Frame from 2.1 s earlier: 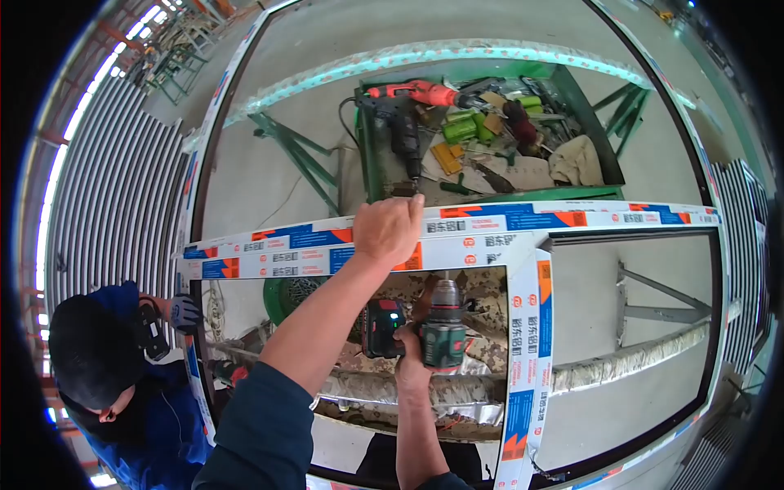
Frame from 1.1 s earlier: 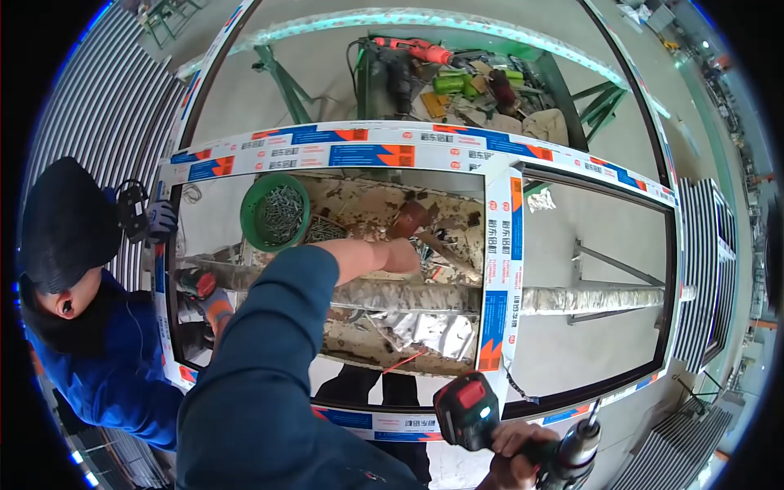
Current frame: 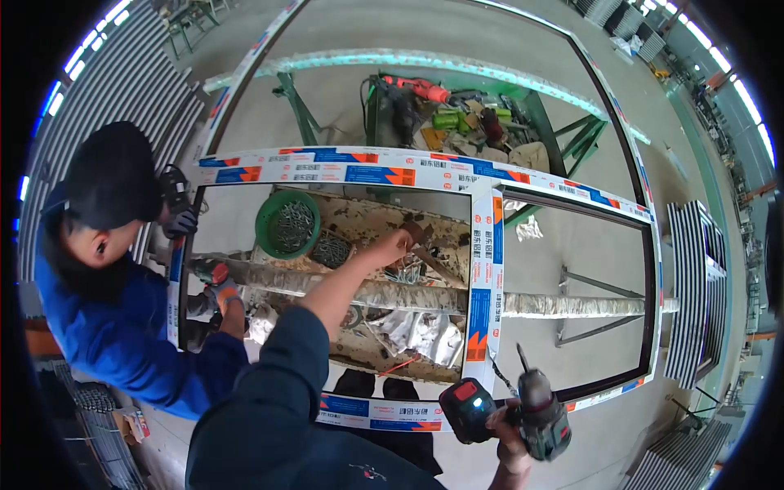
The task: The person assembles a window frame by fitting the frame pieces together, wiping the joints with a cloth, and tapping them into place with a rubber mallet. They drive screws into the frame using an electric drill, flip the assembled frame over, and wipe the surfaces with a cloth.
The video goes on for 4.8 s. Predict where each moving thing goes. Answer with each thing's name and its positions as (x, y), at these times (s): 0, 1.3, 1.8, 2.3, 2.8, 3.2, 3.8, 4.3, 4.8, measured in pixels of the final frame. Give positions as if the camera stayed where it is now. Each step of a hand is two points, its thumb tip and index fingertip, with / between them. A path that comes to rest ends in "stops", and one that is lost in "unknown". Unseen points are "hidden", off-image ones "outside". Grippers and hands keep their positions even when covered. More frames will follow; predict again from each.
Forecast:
green cordless drill: (524, 420) (394, 487) (408, 351) (411, 318) (417, 327) (412, 329) (421, 334) stops
metal screw: hidden (307, 442) (367, 394) (403, 385) (403, 387) stops
left hand: (406, 254)/(412, 252) (295, 444)/(301, 434) (365, 398)/(370, 398) (406, 386)/(397, 390) (405, 397)/(393, 399) (406, 397)/(394, 398) (420, 315)/(410, 305) stops
right hand: (496, 427)/(511, 399) outside/(383, 486) (414, 384)/(430, 357) (428, 337)/(434, 317) (434, 344)/(440, 328) (433, 344)/(437, 327) (440, 349)/(441, 322) stops

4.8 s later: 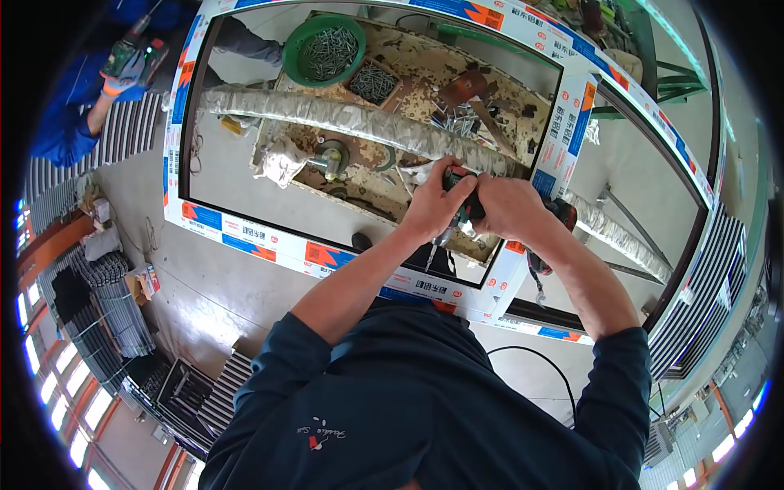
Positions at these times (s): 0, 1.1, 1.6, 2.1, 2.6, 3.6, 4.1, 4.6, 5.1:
green cordless drill: (467, 200) (460, 220) (458, 225) (456, 229) (459, 232) (512, 258) (517, 271) (505, 222) (377, 212)
metal screw: hidden hidden hidden hidden hidden hidden hidden (371, 177) (276, 248)
left hand: (472, 181)/(455, 163) (462, 204)/(446, 183) (461, 208)/(446, 188) (458, 214)/(443, 194) (459, 214)/(442, 191) (382, 87)/(374, 88) (379, 74)/(372, 78) (361, 176)/(370, 170) (266, 248)/(287, 233)
right hand: (484, 226)/(494, 195) (476, 242)/(482, 213) (473, 245)/(481, 217) (470, 249)/(480, 222) (470, 256)/(479, 222) (493, 273)/(530, 264) (501, 287)/(534, 268) (479, 238)/(507, 217) (360, 244)/(381, 216)

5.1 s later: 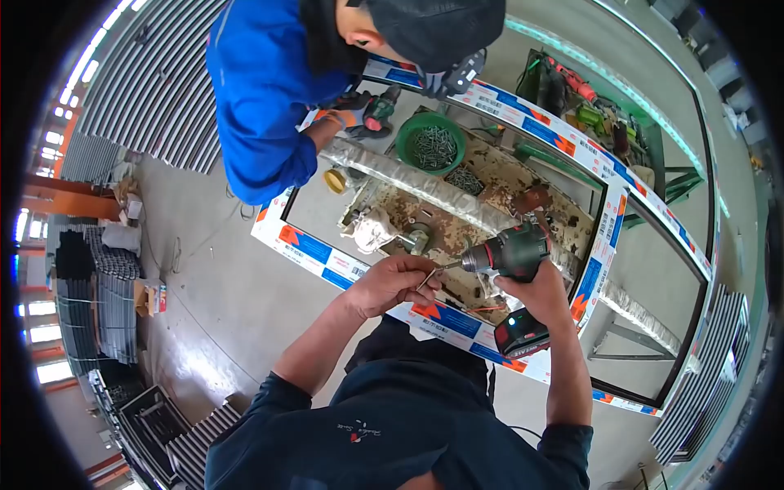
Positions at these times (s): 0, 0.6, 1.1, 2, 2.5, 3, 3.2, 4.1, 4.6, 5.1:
green cordless drill: (517, 262) (402, 275) (360, 207) (350, 184) (349, 184) (350, 183) (346, 180) (351, 182) stops
metal screw: (428, 278) (325, 290) (323, 263) (322, 230) (322, 230) (322, 230) (314, 225) hidden hidden (314, 226)
left hand: (423, 274)/(438, 269) (317, 292)/(331, 288) (309, 249)/(314, 251) (322, 233)/(318, 239) (323, 233)/(319, 237) (321, 233)/(317, 237) (326, 202)/(329, 214) (335, 186)/(339, 213) (337, 190)/(341, 214) (352, 157)/(351, 167)
right hand: (503, 283)/(516, 267) (386, 296)/(409, 283) (352, 229)/(374, 212) (353, 201)/(374, 192) (355, 200)/(372, 189) (358, 199)/(371, 189) (357, 196)/(368, 187) (360, 198)/(372, 189) (360, 201)/(374, 192) (360, 198)/(367, 186)

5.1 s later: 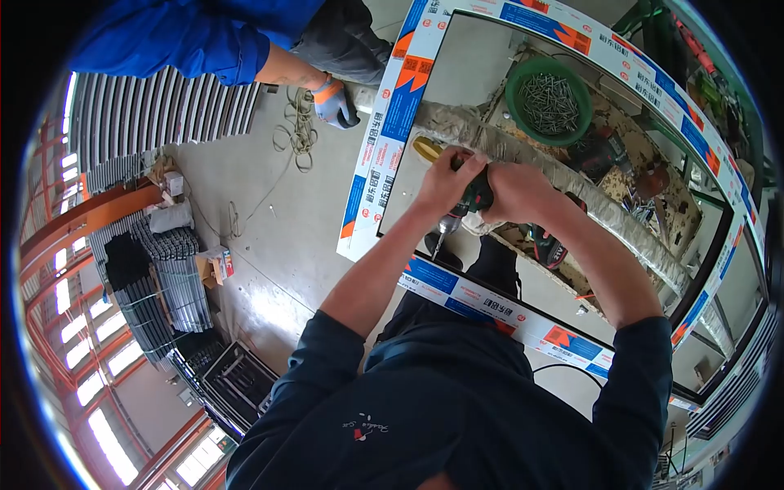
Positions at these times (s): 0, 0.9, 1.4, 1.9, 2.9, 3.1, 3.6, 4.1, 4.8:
green cordless drill: (478, 192) (480, 196) (472, 200) (470, 207) (469, 213) (473, 213) (607, 252) (657, 337) (613, 271)
left hand: (478, 155)/(468, 157) (491, 168)/(475, 165) (480, 174)/(461, 169) (476, 182)/(457, 175) (476, 197)/(452, 181) (476, 198)/(453, 180) (550, 104)/(549, 93) (563, 114)/(565, 110) (585, 117)/(596, 121)
right hand: (494, 216)/(498, 192) (495, 220)/(500, 193) (487, 223)/(490, 193) (481, 230)/(485, 199) (472, 234)/(473, 200) (474, 239)/(471, 204) (578, 270)/(609, 224) (640, 339)/(659, 317) (592, 287)/(585, 284)

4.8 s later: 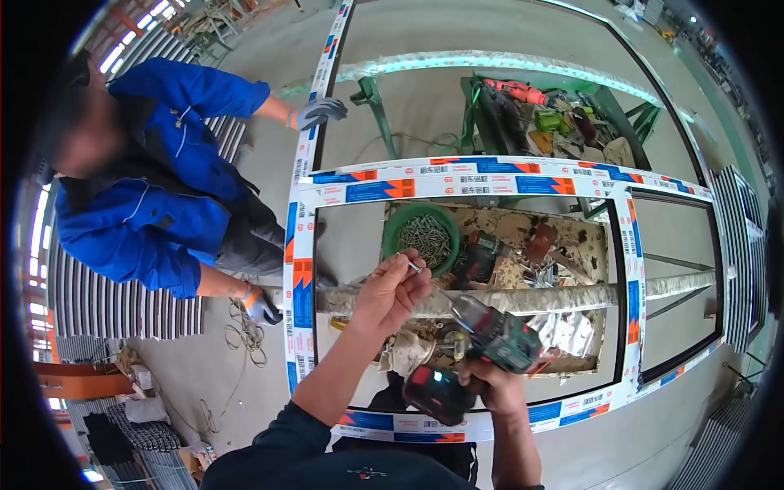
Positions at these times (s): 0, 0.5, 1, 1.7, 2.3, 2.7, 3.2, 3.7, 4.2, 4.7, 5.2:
green cordless drill: (490, 348) (439, 367) (478, 358) (503, 353) (524, 360) (549, 369) (511, 365) (568, 328) (573, 320) stops
long metal screw: (414, 266) (377, 299) (429, 249) (476, 246) (492, 252) (594, 258) (624, 308) (617, 295) stops
left hand: (401, 259)/(413, 255) (359, 281)/(367, 284) (398, 261)/(404, 266) (392, 155)/(384, 166) (388, 155)/(381, 165) (515, 407)/(525, 359) (516, 373)/(527, 355) (573, 328)/(573, 336) (580, 325)/(577, 329) stops
right hand: (477, 369)/(471, 371) (419, 379)/(423, 370) (459, 363)/(450, 365) (490, 361)/(489, 331) (507, 369)/(500, 348) (513, 412)/(530, 358) (623, 317)/(604, 307) (611, 293)/(603, 294) (620, 292)/(613, 291) (621, 292)/(614, 292) (630, 310)/(625, 308)

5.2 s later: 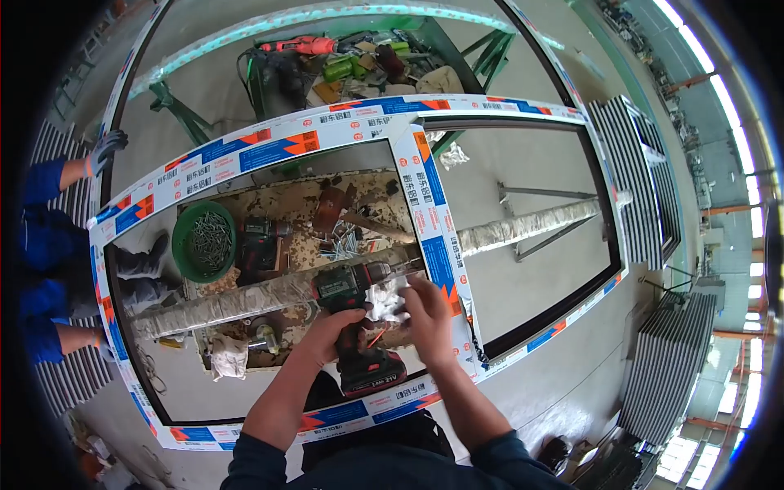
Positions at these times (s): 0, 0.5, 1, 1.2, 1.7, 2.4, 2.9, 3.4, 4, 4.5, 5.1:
green cordless drill: (349, 304) (346, 301) (348, 303) (347, 303) (359, 300) (374, 300) (304, 340) (350, 367) (370, 295) hidden hidden
left hand: (359, 310)/(366, 309) (361, 314)/(364, 316) (367, 317)/(369, 317) (368, 316)/(369, 317) (379, 311)/(375, 319) (390, 303)/(392, 309) (325, 348)/(329, 346) (331, 386)/(334, 356) (353, 309)/(355, 291) (574, 403)/(585, 387) (697, 378)/(697, 376)
right hand: (422, 283)/(418, 278) (440, 280)/(462, 282) (442, 279)/(462, 284) (441, 279)/(462, 285) (442, 279)/(462, 285) (441, 278)/(461, 286) (443, 282)/(461, 282) (440, 418)/(442, 395) (499, 456)/(503, 448) (561, 422)/(560, 416) (628, 366)/(625, 363)

